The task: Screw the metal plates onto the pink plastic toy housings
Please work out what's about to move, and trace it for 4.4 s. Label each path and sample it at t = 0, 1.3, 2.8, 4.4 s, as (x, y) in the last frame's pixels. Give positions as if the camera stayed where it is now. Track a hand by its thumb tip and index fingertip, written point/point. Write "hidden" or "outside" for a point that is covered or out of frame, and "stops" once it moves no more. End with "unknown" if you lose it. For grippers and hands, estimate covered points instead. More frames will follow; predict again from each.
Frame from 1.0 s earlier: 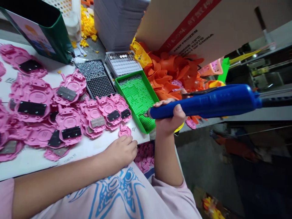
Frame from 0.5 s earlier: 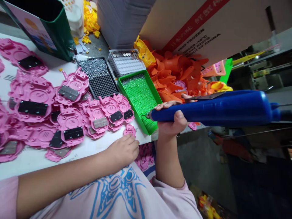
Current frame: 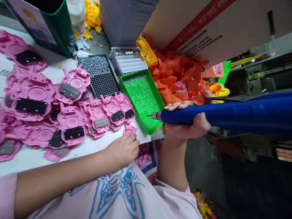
blue electric screwdriver: (224, 115) (184, 135) (207, 114) (174, 136)
right hand: (201, 114)/(198, 103) (168, 142)/(171, 118) (182, 116)/(179, 107) (163, 145)/(167, 117)

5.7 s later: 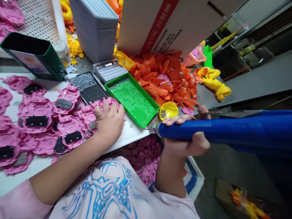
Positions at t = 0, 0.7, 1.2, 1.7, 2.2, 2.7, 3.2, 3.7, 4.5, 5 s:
blue electric screwdriver: (221, 131) (187, 94) (187, 93) (175, 120) (162, 114) (152, 118) (176, 102) (174, 87) (172, 88) (166, 100)
pink toy housing with black plate: (117, 108) (120, 106) (131, 134) stops
left hand: (123, 117)/(121, 109) (126, 118)/(128, 110) (131, 150)/(134, 144) (128, 146)/(133, 142) (129, 146)/(133, 142) (130, 145)/(134, 142) (130, 148)/(134, 142) (130, 147)/(134, 142) (130, 149)/(134, 142) (128, 146)/(133, 142)
right hand: (198, 133)/(200, 112) (161, 102)/(159, 100) (161, 102)/(159, 100) (185, 123)/(179, 99) (160, 120)/(154, 105) (148, 127)/(148, 107) (177, 102)/(174, 87) (157, 95)/(156, 86) (154, 96)/(155, 87) (177, 95)/(170, 82)

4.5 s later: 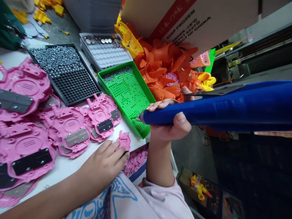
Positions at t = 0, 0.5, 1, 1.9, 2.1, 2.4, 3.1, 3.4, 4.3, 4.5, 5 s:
blue electric screwdriver: (214, 111) (213, 137) (183, 147) (171, 171) (184, 178) (219, 173) (215, 106) (213, 104) (229, 149) (213, 161) (201, 147)
pink toy housing with black plate: (124, 143) (124, 144) (124, 144) (124, 144) (124, 145) (129, 150) hidden hidden hidden hidden hidden
pink toy housing with black plate: (101, 117) (101, 117) (101, 117) (101, 117) (101, 117) (101, 117) (100, 118) (129, 141) (122, 141) stops
left hand: (122, 164)/(128, 156) (121, 163)/(127, 156) (122, 163)/(129, 156) (123, 162)/(129, 156) (123, 162)/(129, 157) (127, 171)/(134, 164) (107, 136)/(111, 129) (126, 168)/(134, 159) (121, 159)/(124, 154) stops
right hand: (178, 113)/(178, 98) (249, 143)/(233, 108) (189, 158)/(183, 123) (166, 192)/(166, 143) (167, 184)/(168, 142) (207, 174)/(199, 145) (186, 105)/(177, 104) (181, 104)/(173, 101) (240, 156)/(228, 120) (204, 168)/(195, 134) (185, 152)/(178, 130)

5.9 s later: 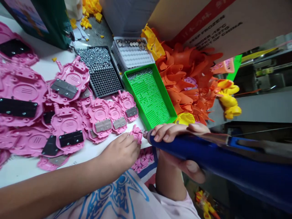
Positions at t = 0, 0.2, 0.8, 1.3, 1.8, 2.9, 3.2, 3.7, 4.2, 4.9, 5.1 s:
blue electric screwdriver: (219, 158) (249, 148) (245, 101) (243, 100) (264, 143) (227, 168) (237, 171) (277, 169) outside (235, 100) (234, 101)
pink toy housing with black plate: (136, 135) (138, 135) (136, 136) (135, 136) (136, 137) (136, 136) (136, 137) (136, 139) (144, 161) stops
pink toy housing with dark gray plate: (128, 106) (128, 106) (128, 106) (128, 106) (128, 106) (128, 106) (128, 106) (128, 106) (128, 106) (134, 115) (136, 124)
left hand: (136, 149)/(139, 146) (136, 149)/(139, 146) (135, 149)/(137, 147) (134, 149)/(137, 147) (135, 150)/(138, 147) (137, 150)/(138, 147) (137, 151)/(138, 148) (135, 154)/(139, 148) (131, 136)/(134, 126) (134, 135)/(135, 131) (137, 144)/(138, 140)
right hand: (190, 165)/(196, 129) (222, 157)/(220, 117) (210, 101)/(191, 98) (212, 101)/(190, 97) (271, 150)/(262, 115) (189, 166)/(196, 133) (185, 165)/(194, 126) (259, 177)/(259, 131) (261, 134)/(261, 112) (201, 99)/(197, 95) (200, 100)/(194, 96)

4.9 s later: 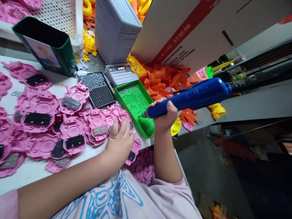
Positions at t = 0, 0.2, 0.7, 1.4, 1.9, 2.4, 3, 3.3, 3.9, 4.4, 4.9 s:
blue electric screwdriver: (187, 100) (187, 100) (215, 122) (190, 121) (190, 122) (186, 132) (182, 135) (201, 117) (190, 97) (202, 103) (184, 122)
pink toy housing with dark gray plate: (126, 120) (128, 127) (131, 133) (131, 136) (131, 138) (131, 141) (131, 139) (130, 138) (129, 137) stops
left hand: (128, 138)/(130, 135) (132, 147)/(133, 143) (133, 153)/(135, 148) (133, 157)/(135, 152) (136, 159)/(138, 154) (137, 162)/(137, 159) (135, 163)/(135, 156) (136, 159)/(140, 154) (133, 153)/(135, 149) stops
right hand: (168, 102)/(166, 100) (168, 103)/(166, 101) (200, 124)/(190, 108) (175, 125)/(169, 114) (174, 128)/(171, 114) (167, 137)/(158, 127) (160, 141)/(155, 129) (193, 118)/(185, 107) (172, 100)/(165, 100) (189, 105)/(176, 103) (172, 128)/(166, 115)

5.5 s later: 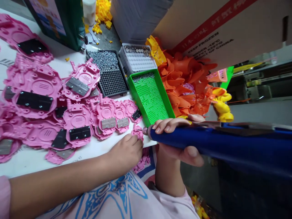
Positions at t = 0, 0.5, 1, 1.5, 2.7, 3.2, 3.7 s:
blue electric screwdriver: (219, 143) (232, 162) (284, 163) (239, 105) (243, 146) (227, 143) (215, 153)
pink toy housing with silver plate: (106, 115) (106, 115) (106, 115) (106, 109) (138, 137) stops
left hand: (141, 149)/(141, 147) (140, 149)/(139, 147) (141, 149)/(145, 144) (112, 127)/(117, 118) (135, 153)/(140, 149) stops
right hand: (191, 148)/(193, 119) (186, 159)/(188, 126) (261, 161)/(238, 141) (208, 105)/(200, 103) (238, 150)/(230, 126) (211, 147)/(201, 132) (199, 161)/(200, 132)

